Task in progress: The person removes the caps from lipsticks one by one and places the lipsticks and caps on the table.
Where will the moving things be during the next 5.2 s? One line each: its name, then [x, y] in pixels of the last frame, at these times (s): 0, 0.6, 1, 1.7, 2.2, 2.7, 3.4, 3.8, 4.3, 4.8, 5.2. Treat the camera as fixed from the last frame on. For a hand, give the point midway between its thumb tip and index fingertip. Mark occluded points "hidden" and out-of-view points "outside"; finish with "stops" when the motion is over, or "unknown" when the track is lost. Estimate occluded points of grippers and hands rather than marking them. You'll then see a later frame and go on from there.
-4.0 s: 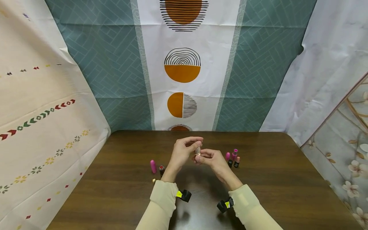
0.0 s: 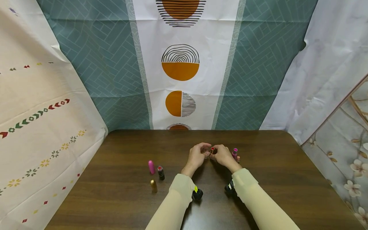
left hand: [209, 150] [208, 149] [205, 143] [200, 132] [199, 128] [193, 137] [182, 146] [177, 153] [172, 163] [169, 168] [167, 172]
right hand: [209, 156] [209, 153] [210, 142] [211, 130] [210, 128] [207, 131] [198, 138] [191, 145] [187, 152] [183, 158] [180, 160]

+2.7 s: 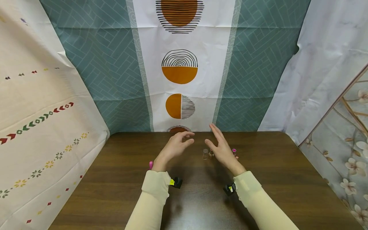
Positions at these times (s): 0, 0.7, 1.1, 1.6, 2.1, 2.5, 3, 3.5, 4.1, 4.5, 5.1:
black lipstick cap with clear top: [161, 170] [161, 170] [161, 170] [161, 170] [161, 170] [162, 173] [161, 173] [165, 172] [167, 172] [168, 170] [173, 166]
red lipstick in black tube: [162, 177] [162, 177] [162, 177] [162, 177] [162, 177] [163, 178] [163, 177] [167, 177] [169, 177] [171, 176] [175, 172]
left hand: [192, 138] [181, 146] [176, 153] [172, 163] [170, 168] [167, 172] [164, 172] [166, 168] [168, 167] [171, 165] [176, 160]
right hand: [206, 132] [197, 139] [190, 146] [187, 153] [183, 158] [180, 160] [176, 164] [174, 166] [170, 170] [168, 174] [171, 171]

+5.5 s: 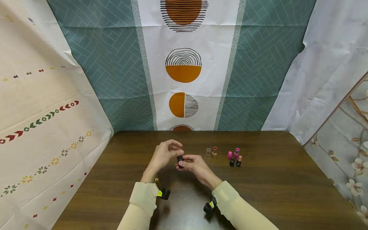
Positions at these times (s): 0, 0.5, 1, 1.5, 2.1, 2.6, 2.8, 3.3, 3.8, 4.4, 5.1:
black lipstick cap with clear top: [180, 158] [180, 157] [183, 156] [185, 155] [185, 155] [186, 154] [178, 145] [184, 146] [193, 147] [204, 152] [209, 158]
red lipstick in black tube: [181, 164] [182, 164] [185, 163] [187, 162] [187, 162] [188, 161] [189, 163] [196, 156] [210, 150] [217, 152] [217, 158]
left hand: [181, 150] [182, 148] [184, 148] [185, 147] [185, 147] [184, 145] [179, 138] [184, 139] [194, 140] [206, 146] [211, 154]
right hand: [177, 162] [177, 162] [180, 162] [182, 161] [183, 160] [185, 161] [187, 165] [194, 159] [208, 151] [214, 154] [214, 160]

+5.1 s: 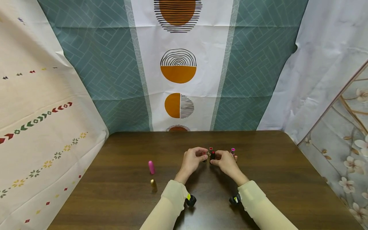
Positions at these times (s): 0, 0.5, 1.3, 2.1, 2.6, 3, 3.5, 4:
left hand: [206, 154] [207, 158] [207, 160] [204, 157] [199, 152] [197, 144] [193, 146] [181, 158]
right hand: [210, 160] [209, 163] [211, 164] [211, 163] [214, 154] [209, 141] [205, 138] [199, 142]

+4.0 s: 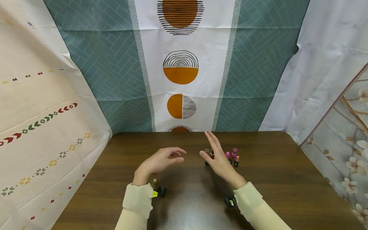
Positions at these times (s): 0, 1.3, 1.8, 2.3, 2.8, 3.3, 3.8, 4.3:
gold lipstick cap: [156, 182] hidden [164, 181] [170, 175] [180, 166] [185, 160] stops
gold lipstick: [157, 187] hidden [166, 187] [172, 182] [180, 174] [185, 167] [187, 167] [189, 167]
left hand: [183, 158] [156, 185] [162, 177] [171, 169] [182, 160] [186, 155] stops
right hand: [201, 142] [177, 168] [170, 175] [170, 177] [177, 170] [182, 165] stops

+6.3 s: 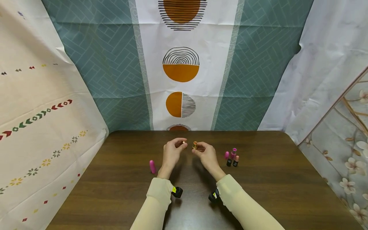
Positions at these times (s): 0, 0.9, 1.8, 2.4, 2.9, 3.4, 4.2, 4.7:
gold lipstick cap: [184, 145] [182, 150] [180, 153] stops
gold lipstick: [195, 147] [189, 150] [185, 152] stops
left hand: [186, 142] [183, 146] [180, 151] [180, 150] [179, 144] [181, 142] [179, 142] [163, 149]
right hand: [191, 148] [186, 151] [183, 153] [183, 154] [184, 149] [185, 147] [187, 148] [182, 152]

